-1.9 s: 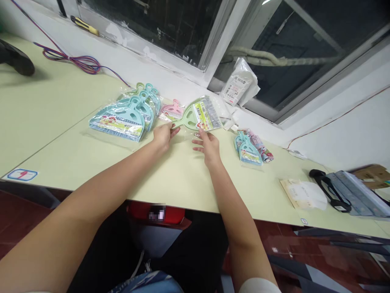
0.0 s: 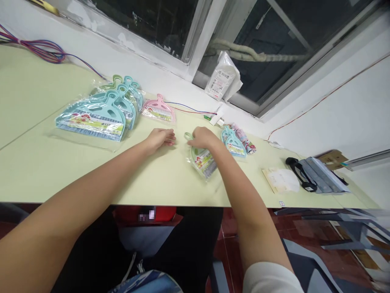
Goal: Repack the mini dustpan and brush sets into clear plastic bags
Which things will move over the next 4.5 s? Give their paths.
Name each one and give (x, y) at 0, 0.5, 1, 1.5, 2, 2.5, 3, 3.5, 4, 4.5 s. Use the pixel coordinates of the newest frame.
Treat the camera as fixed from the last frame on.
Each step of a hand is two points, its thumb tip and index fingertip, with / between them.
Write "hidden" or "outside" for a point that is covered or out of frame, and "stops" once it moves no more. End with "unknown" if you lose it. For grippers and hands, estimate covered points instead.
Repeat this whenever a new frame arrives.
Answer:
bagged green mini dustpan and brush set: (202, 160) (238, 153) (234, 148) (231, 146) (234, 147) stops
pink mini dustpan: (158, 110) (158, 110) (158, 110) (158, 110) (158, 110) (158, 110) (168, 120) (177, 131) (179, 135) (178, 138)
pink mini brush with white bristles: (159, 107) (159, 107) (159, 107) (159, 107) (159, 107) (159, 107) (168, 118) (177, 129) (178, 132) (178, 135)
clear plastic bag: (158, 112) (158, 112) (158, 112) (158, 112) (158, 112) (158, 112) (168, 122) (177, 133) (180, 137) (180, 140)
colorful paper label card: (157, 115) (157, 115) (157, 115) (157, 115) (157, 115) (157, 115) (168, 126) (178, 138) (181, 141) (183, 146)
left hand: (176, 131)/(175, 134) (175, 135)/(176, 138) (178, 135)/(176, 138) (179, 135)/(177, 138) (179, 135)/(177, 138) (177, 139)/(177, 142) (175, 136)/(166, 142) (164, 122)/(160, 121) (169, 135)/(163, 140) (179, 146)/(174, 151)
right hand: (188, 145)/(195, 141) (235, 142)/(242, 141) (230, 135)/(238, 135) (229, 133)/(236, 132) unknown

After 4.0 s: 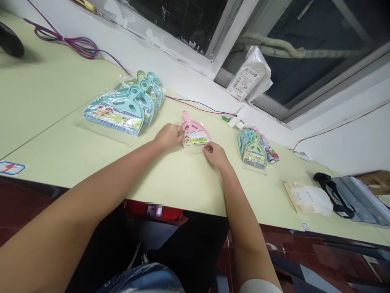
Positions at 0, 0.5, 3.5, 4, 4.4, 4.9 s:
left hand: (185, 134)/(178, 139) (194, 146)/(188, 151) (181, 128)/(182, 123) (182, 128)/(182, 123) (181, 127)/(182, 123) (175, 122)/(175, 118)

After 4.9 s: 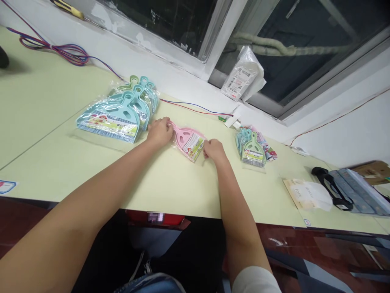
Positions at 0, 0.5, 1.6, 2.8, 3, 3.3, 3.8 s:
pink mini dustpan: (189, 142) (192, 141) (203, 134) (220, 138) stops
pink mini brush with white bristles: (188, 139) (190, 140) (201, 133) (218, 136) stops
clear plastic bag: (190, 142) (190, 142) (181, 128) (182, 135) (173, 131) stops
colorful paper label card: (195, 148) (199, 148) (211, 141) (228, 144) stops
left hand: (171, 124)/(171, 120) (172, 126)/(170, 124) (169, 120)/(167, 116) (181, 143)/(176, 130) (178, 128)/(176, 117) (181, 94)/(181, 87) (187, 138)/(181, 123)
right hand: (205, 138)/(205, 146) (205, 139)/(203, 144) (215, 135)/(214, 137) (231, 138)/(230, 138) stops

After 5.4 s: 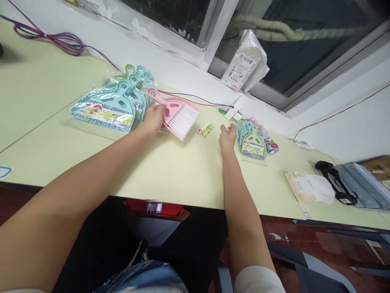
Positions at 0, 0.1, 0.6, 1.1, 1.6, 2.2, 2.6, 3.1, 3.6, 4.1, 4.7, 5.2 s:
pink mini dustpan: (179, 116) (180, 118) (190, 137) (188, 150) (188, 156) (190, 146) (171, 141) stops
pink mini brush with white bristles: (177, 114) (178, 115) (193, 129) (194, 146) (197, 149) (220, 139) (215, 141) (211, 146) (207, 151) (207, 152) (203, 152) (203, 152)
left hand: (165, 104)/(166, 111) (169, 107)/(169, 111) (193, 125)/(192, 121) (194, 125)/(196, 125) (194, 131)/(194, 134) (189, 126)/(187, 129) (173, 122)/(170, 127) (170, 125)/(166, 126) (171, 126)/(167, 127) (171, 125)/(167, 128) (173, 115)/(168, 115) (172, 108)/(165, 116)
right hand: (222, 124)/(226, 121) (221, 122)/(222, 117) (191, 129)/(192, 120) (194, 134)/(198, 131) (194, 137)/(198, 137) (212, 128)/(214, 131) (213, 131)/(215, 133) (209, 135)/(212, 135) (205, 141)/(208, 139) (205, 143)/(207, 143) (206, 140)/(208, 141) (208, 133)/(218, 134)

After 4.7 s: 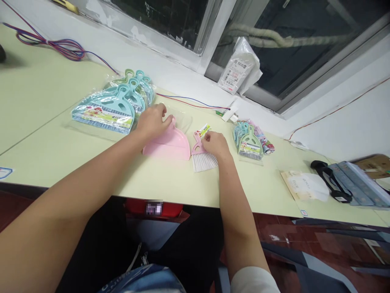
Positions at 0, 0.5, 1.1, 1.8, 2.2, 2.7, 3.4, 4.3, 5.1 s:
pink mini dustpan: (168, 143) (168, 143) (168, 143) (168, 143) (168, 143) (168, 143) (168, 143) (168, 143) (181, 149)
left hand: (171, 117)/(166, 116) (171, 110)/(164, 118) (170, 113)/(163, 120) (162, 119)/(165, 124) (162, 121)/(163, 123) (177, 119)/(170, 97) (169, 114)/(163, 116) (167, 126)/(160, 125) (171, 129)/(164, 134)
right hand: (204, 141)/(205, 142) (206, 134)/(215, 135) (208, 131)/(219, 135) (210, 137)/(208, 136) (212, 134)/(213, 133) (215, 133)/(220, 135) (208, 131)/(216, 133) (199, 147)/(203, 145) (201, 136)/(204, 133)

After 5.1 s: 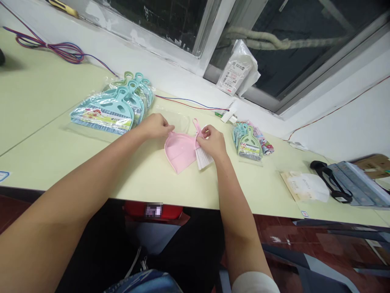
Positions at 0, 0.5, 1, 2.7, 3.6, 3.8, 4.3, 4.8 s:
pink mini dustpan: (181, 151) (176, 151) (183, 161) (181, 130) (180, 129) (180, 129) (179, 128) (180, 135)
pink mini brush with white bristles: (202, 149) (188, 156) (183, 159) (178, 128) (178, 127) (178, 127) (176, 125) (177, 133)
colorful paper label card: (204, 132) (204, 132) (204, 132) (204, 132) (206, 132) (205, 130) (211, 128) (209, 124)
left hand: (171, 131)/(164, 136) (168, 116)/(166, 121) (181, 136)/(177, 137) (163, 115)/(160, 114) (162, 116)/(159, 114) (161, 116)/(159, 114) (160, 116)/(158, 113) (162, 118)/(161, 116)
right hand: (201, 138)/(203, 135) (186, 146)/(187, 142) (180, 147)/(181, 143) (198, 138)/(199, 135) (197, 138)/(197, 140) (199, 138)/(198, 140) (219, 128)/(216, 123) (219, 125)/(214, 121)

